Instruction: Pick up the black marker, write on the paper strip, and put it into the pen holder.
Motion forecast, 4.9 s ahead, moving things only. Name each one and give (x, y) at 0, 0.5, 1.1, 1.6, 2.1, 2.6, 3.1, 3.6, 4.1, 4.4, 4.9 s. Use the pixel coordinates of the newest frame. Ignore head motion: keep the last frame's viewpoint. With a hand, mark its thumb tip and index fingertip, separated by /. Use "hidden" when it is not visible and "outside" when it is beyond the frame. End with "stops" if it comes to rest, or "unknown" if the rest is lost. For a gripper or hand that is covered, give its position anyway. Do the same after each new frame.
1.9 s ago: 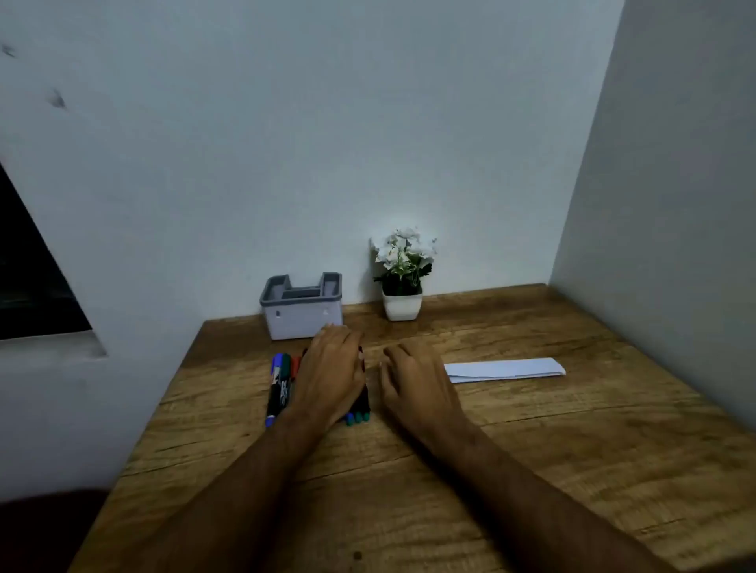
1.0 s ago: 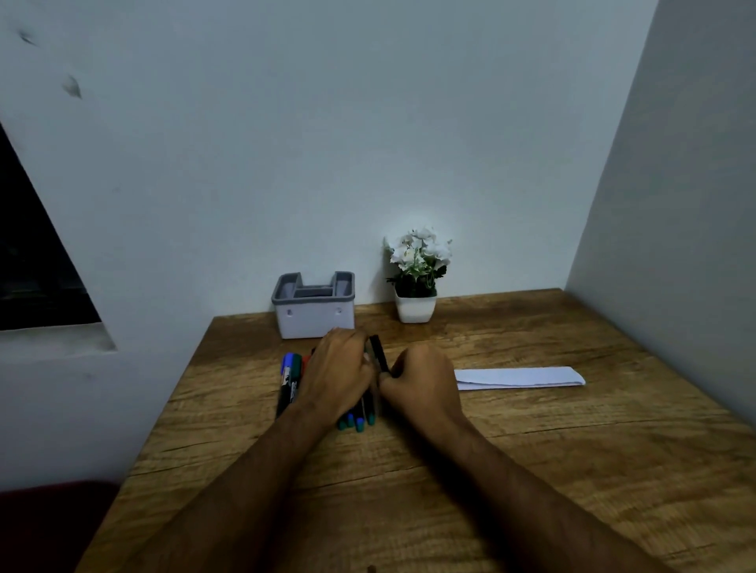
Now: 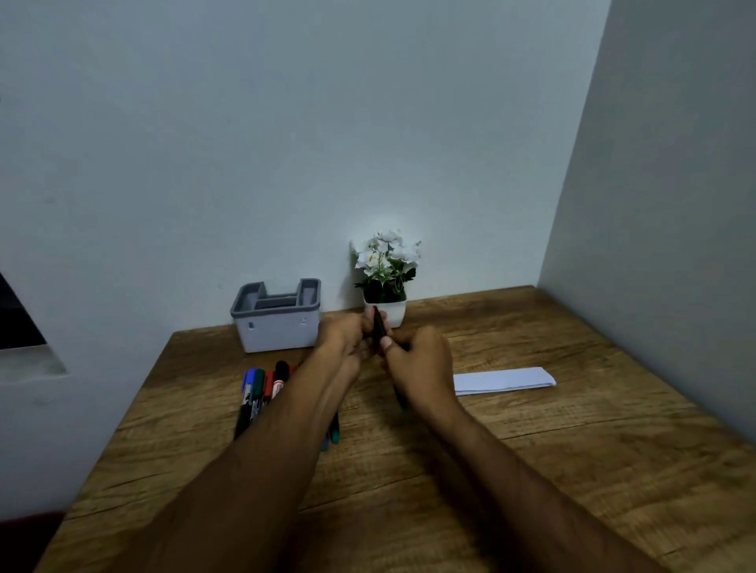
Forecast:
black marker: (389, 358) (443, 361) (466, 352) (460, 381) (493, 364) (490, 367) (484, 376) (483, 378) (483, 375) (485, 372) (487, 370)
white paper strip: (486, 382) (486, 382) (486, 382) (480, 382) (470, 381) stops
black marker cap: (377, 323) (394, 355) hidden hidden (403, 350) stops
left hand: (371, 316)/(381, 319) (397, 334)/(387, 347) (413, 361)/(413, 355) (423, 392)/(425, 374) (435, 398)/(429, 357) stops
right hand: (383, 341)/(386, 357) (440, 338)/(432, 350) (459, 349)/(458, 332) (449, 383)/(450, 375) (466, 350)/(456, 343) (453, 360)/(450, 368) (450, 391)/(446, 392) (451, 393)/(444, 395) (452, 389)/(447, 391) (451, 385)/(447, 387) (453, 383)/(451, 387)

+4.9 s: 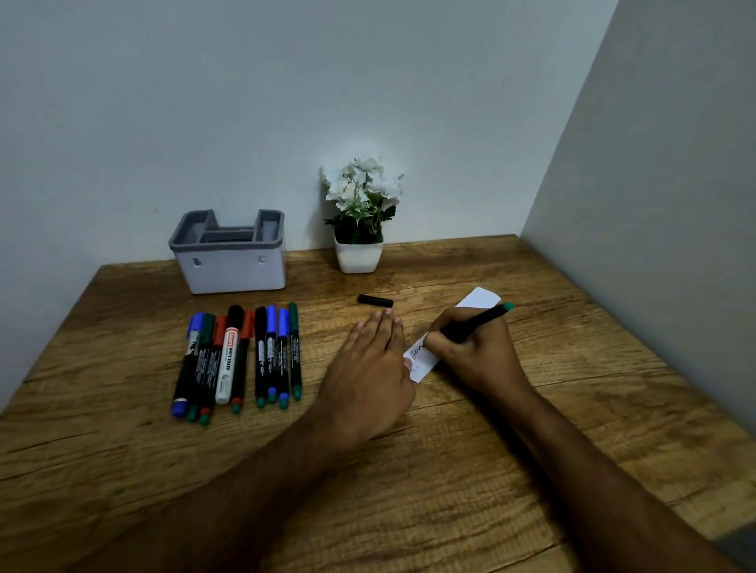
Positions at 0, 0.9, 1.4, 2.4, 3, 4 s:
black marker: (469, 325) (468, 283) (457, 281) (453, 275) (446, 280) (363, 241)
black marker cap: (376, 300) (376, 300) (392, 299) (377, 273) (378, 283) (313, 223)
left hand: (409, 352)/(399, 307) (391, 320)/(391, 285) (375, 301)/(391, 299) (382, 276)/(378, 256) (369, 288)/(371, 282) (322, 223)/(311, 214)
right hand: (430, 337)/(428, 341) (433, 284)/(431, 284) (427, 277)/(423, 279) (428, 268)/(417, 271) (419, 273)/(409, 276) (352, 261)/(361, 247)

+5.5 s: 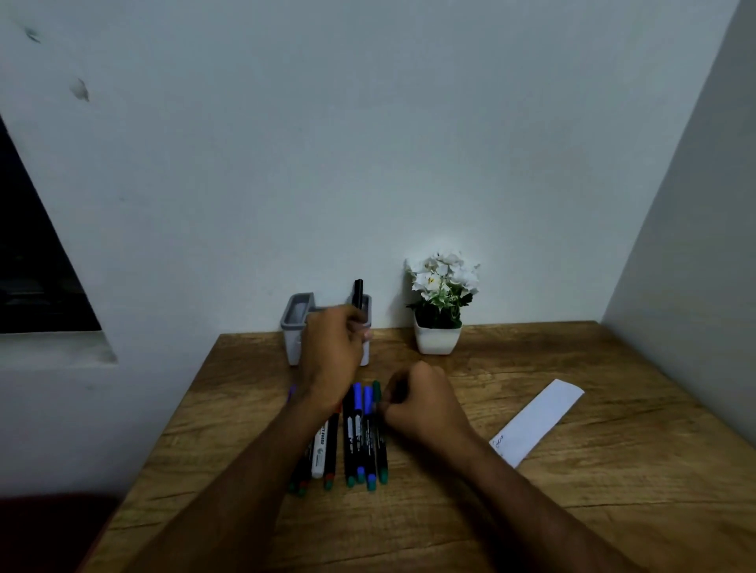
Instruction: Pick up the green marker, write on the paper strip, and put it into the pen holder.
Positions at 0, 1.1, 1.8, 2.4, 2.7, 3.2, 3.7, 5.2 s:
green marker: (380, 431) (463, 409) (571, 412) (618, 424) (601, 424) (582, 420) (583, 422) (624, 394)
green marker cap: (377, 393) (421, 356) (451, 388) (466, 395) (466, 395) (466, 395) (466, 395) hidden
left hand: (363, 327)/(366, 317) (410, 347)/(417, 347) (468, 384)/(447, 390) (493, 441)/(497, 433) (498, 444)/(497, 421) (499, 443)/(503, 434) (496, 441)/(506, 424) (469, 384)/(471, 374)
right hand: (382, 404)/(384, 407) (436, 376)/(438, 401) (531, 380)/(509, 366) (524, 403)/(526, 402) (525, 418)/(518, 417) (518, 423)/(512, 425) (520, 428)/(515, 433) (531, 378)/(532, 382)

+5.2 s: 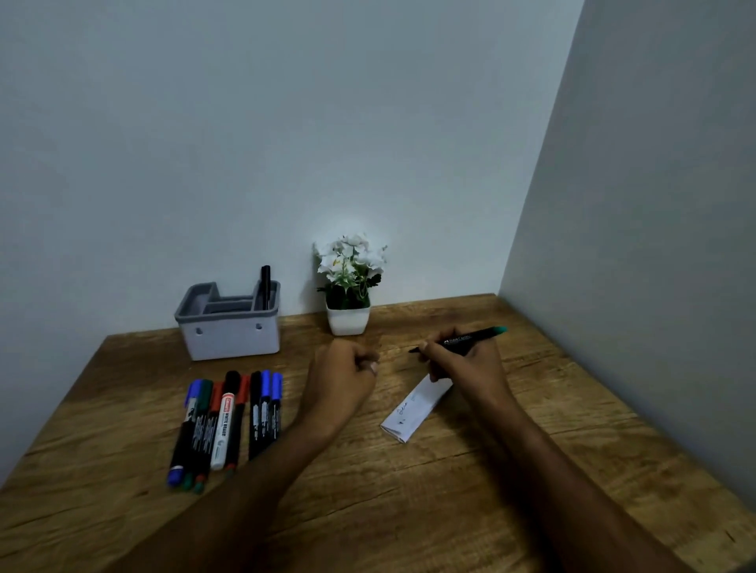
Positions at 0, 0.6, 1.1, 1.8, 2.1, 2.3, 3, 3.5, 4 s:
green marker: (459, 340) (453, 345) (433, 339) (408, 327) (403, 330) (401, 328) (302, 311) (246, 253) (269, 291)
green marker cap: hidden hidden (362, 342) (362, 324) (366, 324) (363, 322) (260, 283) (230, 216) (269, 271)
left hand: (373, 358)/(376, 348) (376, 361)/(375, 357) (350, 333)/(352, 332) (350, 323)/(350, 318) (355, 326)/(358, 321) (350, 322)/(354, 318) (281, 295)/(282, 288) (243, 233)/(233, 220) (263, 278)/(255, 267)
right hand: (427, 346)/(428, 349) (436, 338)/(424, 342) (413, 333)/(408, 336) (392, 323)/(390, 324) (382, 327)/(380, 319) (380, 322)/(377, 317) (314, 348)/(316, 318) (296, 331)/(294, 307) (302, 336)/(293, 319)

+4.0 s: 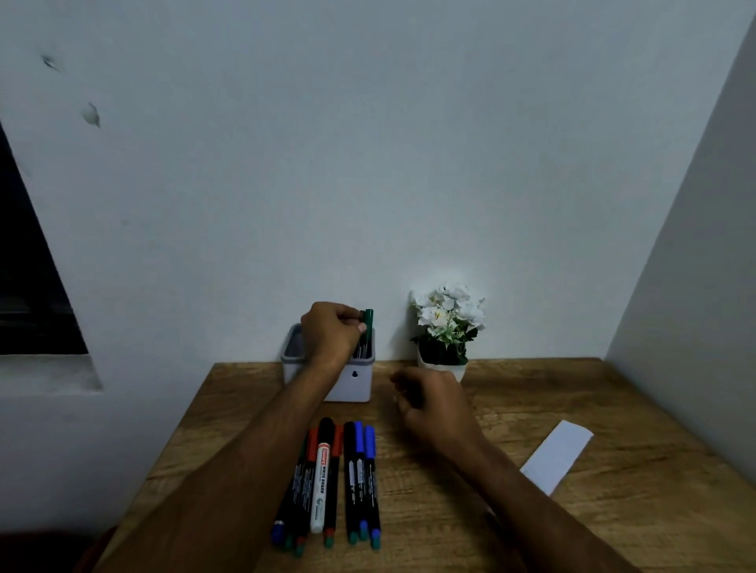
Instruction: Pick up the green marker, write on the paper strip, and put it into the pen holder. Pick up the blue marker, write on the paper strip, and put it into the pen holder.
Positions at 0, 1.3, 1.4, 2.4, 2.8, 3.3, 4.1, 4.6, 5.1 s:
blue marker: (372, 486) (390, 509) (396, 505) (490, 450) (538, 465) (567, 451) (594, 452) stops
blue marker cap: (370, 442) (375, 453) (378, 450) (453, 397) (452, 410) (461, 436) (467, 438) stops
left hand: (364, 325)/(356, 314) (362, 430)/(369, 417) (362, 429)/(370, 417) (429, 386)/(442, 383) (455, 398)/(448, 412) (473, 423)/(448, 430) (529, 487)/(526, 463) stops
right hand: (398, 391)/(390, 371) (374, 468)/(396, 474) (378, 461)/(401, 472) (454, 405)/(459, 438) (495, 416)/(492, 440) (544, 411)/(529, 395) (543, 448)/(536, 439) (543, 454)/(539, 458) (544, 454)/(540, 461)

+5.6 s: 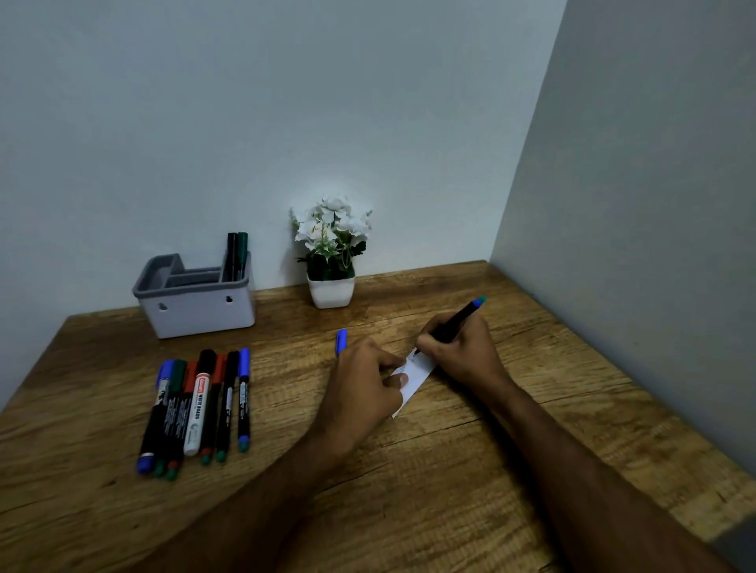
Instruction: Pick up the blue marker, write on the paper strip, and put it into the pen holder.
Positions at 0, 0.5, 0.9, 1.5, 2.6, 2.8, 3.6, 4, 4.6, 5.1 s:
blue marker: (451, 325) (454, 324) (454, 323) (456, 312) (429, 309) (429, 307) (405, 297) (352, 282) (196, 231) (229, 239)
blue marker cap: (341, 341) (341, 341) (341, 341) (341, 341) (348, 357) (354, 323) (358, 292) (294, 267) (156, 185) (216, 203)
left hand: (405, 372)/(405, 352) (404, 371)/(404, 351) (404, 371)/(404, 351) (395, 354)/(393, 340) (347, 325)/(343, 328) (351, 307)/(344, 311) (353, 286)/(350, 288) (325, 273)/(317, 263) (196, 207)/(173, 195) (234, 222)/(218, 216)
right hand: (422, 341)/(419, 345) (425, 336)/(424, 343) (426, 335)/(422, 339) (426, 318)/(425, 317) (392, 313)/(397, 314) (408, 301)/(397, 300) (382, 289)/(391, 297) (330, 277)/(338, 276) (272, 309)/(272, 296) (265, 308)/(256, 292)

